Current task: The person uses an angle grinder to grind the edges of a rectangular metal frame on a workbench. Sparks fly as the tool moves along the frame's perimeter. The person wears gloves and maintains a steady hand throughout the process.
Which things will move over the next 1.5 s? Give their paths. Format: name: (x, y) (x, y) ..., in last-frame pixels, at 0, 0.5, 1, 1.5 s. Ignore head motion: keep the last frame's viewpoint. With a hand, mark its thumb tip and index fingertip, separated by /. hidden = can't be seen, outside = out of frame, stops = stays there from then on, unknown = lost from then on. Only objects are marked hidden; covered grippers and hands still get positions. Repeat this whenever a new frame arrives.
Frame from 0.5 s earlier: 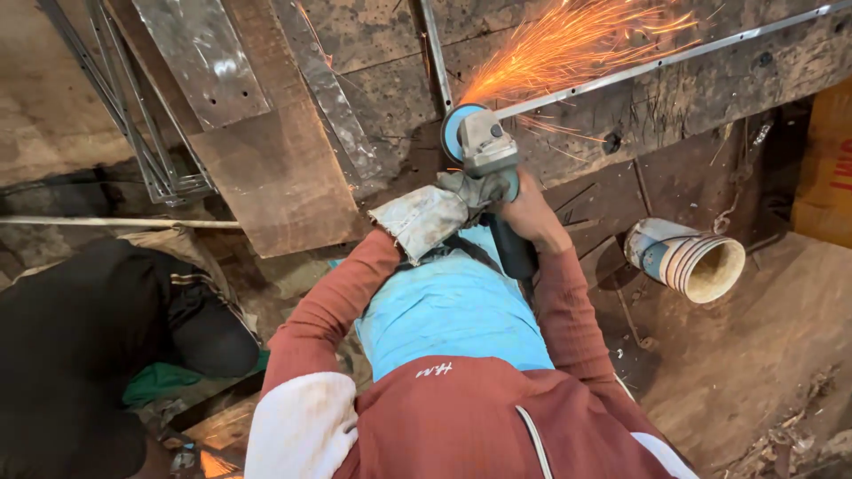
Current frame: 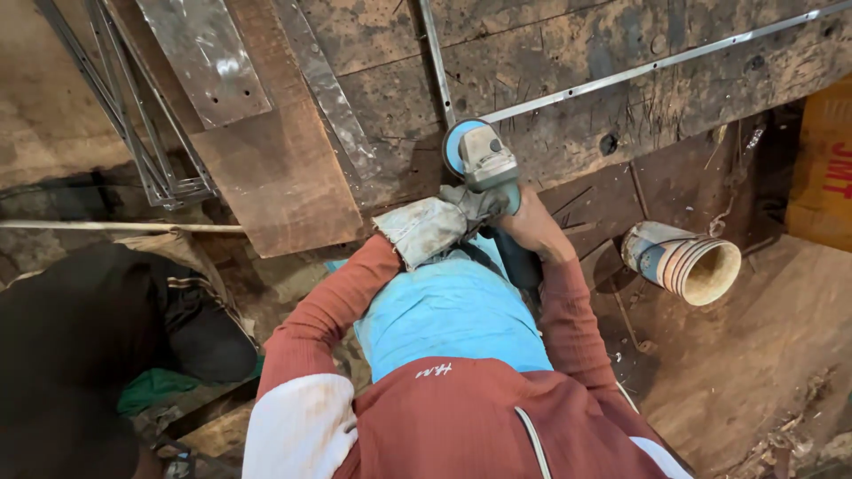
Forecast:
angle grinder with blue disc: (497, 190) (490, 183) (493, 180) (474, 175)
left hand: (456, 226)/(463, 227) (453, 221)/(461, 220) (455, 216)/(458, 216) (435, 211)/(443, 209)
right hand: (493, 218)/(489, 195) (490, 202)/(488, 179) (491, 196)/(489, 171) (470, 192)/(466, 173)

